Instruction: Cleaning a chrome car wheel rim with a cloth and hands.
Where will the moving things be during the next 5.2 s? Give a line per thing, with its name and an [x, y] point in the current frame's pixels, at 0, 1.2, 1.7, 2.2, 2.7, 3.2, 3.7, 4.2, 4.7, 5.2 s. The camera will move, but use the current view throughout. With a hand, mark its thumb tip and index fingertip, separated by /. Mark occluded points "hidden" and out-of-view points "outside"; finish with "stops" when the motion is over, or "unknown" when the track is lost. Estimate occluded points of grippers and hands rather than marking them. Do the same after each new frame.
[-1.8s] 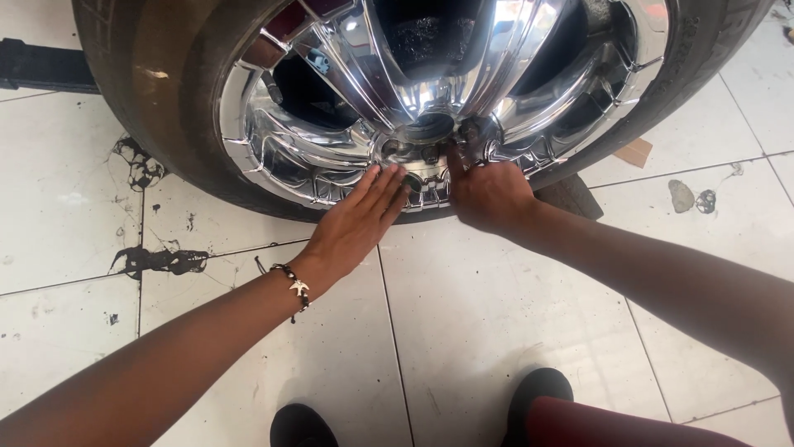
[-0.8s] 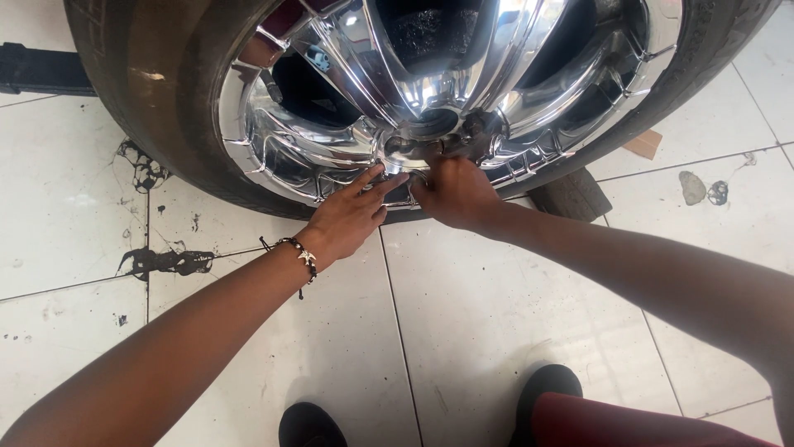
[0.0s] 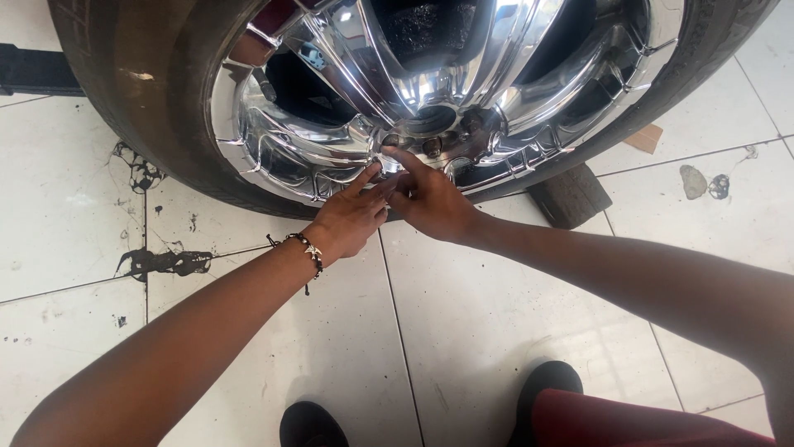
left hand: [364, 219]/[370, 214] [365, 218]/[372, 213] [366, 219]/[367, 216] [375, 216]/[384, 206] [387, 216]/[395, 157] [384, 187]/[381, 122] [398, 191]/[389, 120] [420, 194]/[396, 119] [442, 192]/[396, 123] [441, 197]/[396, 125]
right hand: [393, 194]/[383, 145] [404, 191]/[398, 121] [405, 188]/[404, 132] [401, 191]/[402, 125] [418, 195]/[410, 146] [438, 271]/[424, 230] [437, 286]/[418, 251] stops

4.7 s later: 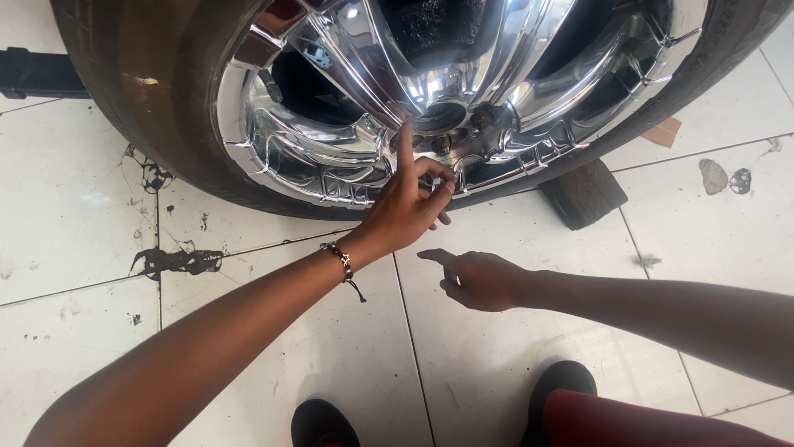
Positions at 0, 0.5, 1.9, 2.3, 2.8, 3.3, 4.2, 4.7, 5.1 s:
left hand: [450, 191]/[402, 121] [449, 196]/[403, 122] [441, 165]/[444, 112] [420, 160]/[429, 93] [466, 157]/[433, 92] [456, 168]/[442, 97] [456, 166]/[437, 85] [422, 165]/[430, 93] [418, 165]/[428, 91]

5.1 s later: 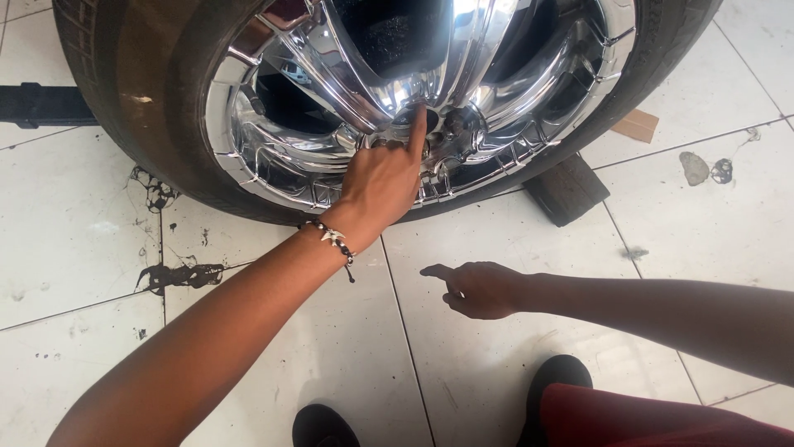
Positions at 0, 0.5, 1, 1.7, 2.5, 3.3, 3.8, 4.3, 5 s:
left hand: [404, 175]/[408, 104] [418, 175]/[405, 111] [422, 166]/[411, 103] [431, 177]/[410, 102] [430, 186]/[413, 160] [390, 215]/[415, 192] [391, 211]/[409, 180] [394, 215]/[408, 183] [389, 210]/[415, 173]
right hand: [447, 300]/[427, 271] [444, 299]/[424, 271] [445, 299]/[426, 270] [444, 298]/[424, 271] [439, 276]/[421, 251] [430, 170]/[431, 102] [417, 181]/[415, 120] [411, 177]/[410, 120] [434, 170]/[428, 115]

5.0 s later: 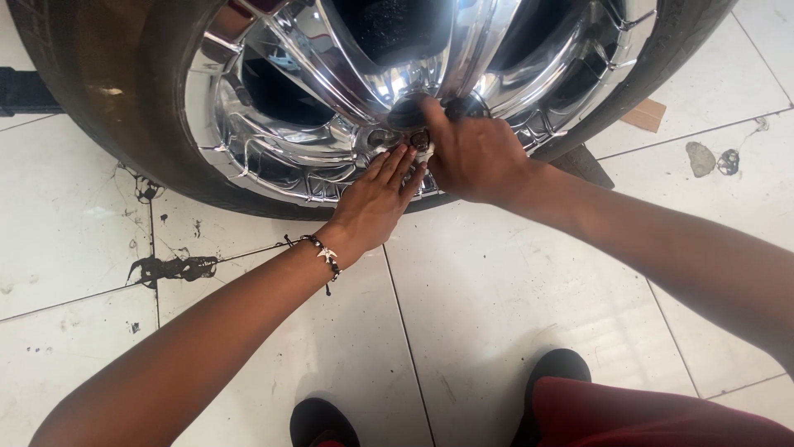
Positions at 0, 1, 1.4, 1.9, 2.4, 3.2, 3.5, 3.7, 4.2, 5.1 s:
left hand: [393, 198]/[420, 160] [399, 211]/[409, 177] [400, 208]/[420, 166] [436, 135]/[437, 146] [395, 125]/[413, 124] [442, 151]/[435, 118] [441, 164]/[432, 107] [442, 163]/[435, 109] [441, 159]/[434, 100] [481, 144]/[460, 109]
right hand: [441, 157]/[436, 100] [420, 174]/[432, 93] [443, 167]/[436, 105] [469, 206]/[481, 196] [480, 267]/[494, 267] [487, 283]/[504, 281] [487, 286]/[503, 284] stops

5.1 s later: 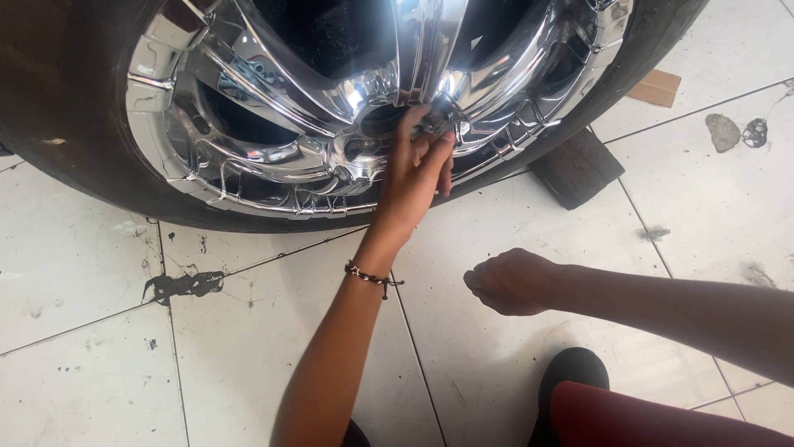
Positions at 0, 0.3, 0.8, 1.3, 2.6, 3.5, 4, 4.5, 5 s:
left hand: [457, 145]/[434, 110] [470, 147]/[443, 99] [414, 128]/[422, 105] [447, 123]/[453, 100] [442, 152]/[425, 98] [447, 186]/[431, 172] [354, 202]/[315, 189] [373, 193]/[334, 175] [369, 192]/[336, 180]
right hand: [479, 296]/[493, 286] [483, 297]/[498, 289] [488, 300]/[495, 296] [490, 301]/[495, 295] [495, 307]/[496, 291] [467, 268]/[486, 265] [406, 187]/[407, 119] [420, 181]/[416, 149] [407, 211]/[385, 151]

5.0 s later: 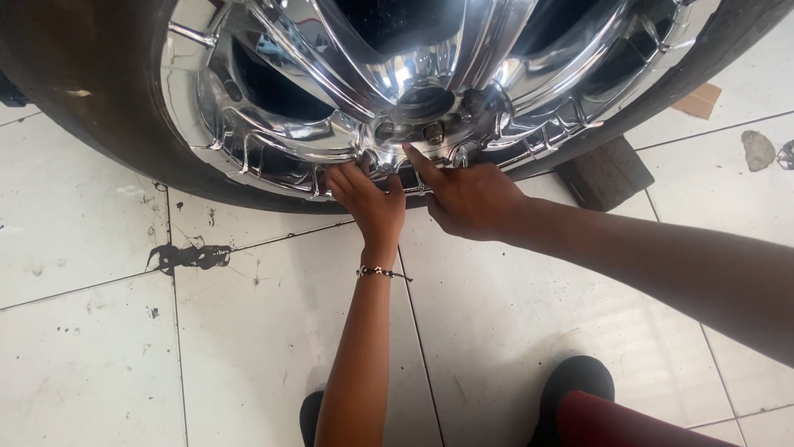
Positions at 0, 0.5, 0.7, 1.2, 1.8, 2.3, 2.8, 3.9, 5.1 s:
right hand: [433, 199]/[416, 135] [416, 191]/[400, 139] [419, 186]/[412, 129] [416, 199]/[414, 129] [413, 203]/[411, 135] [420, 202]/[410, 132] [434, 187]/[418, 145] [410, 200]/[403, 132] [453, 174]/[415, 134]

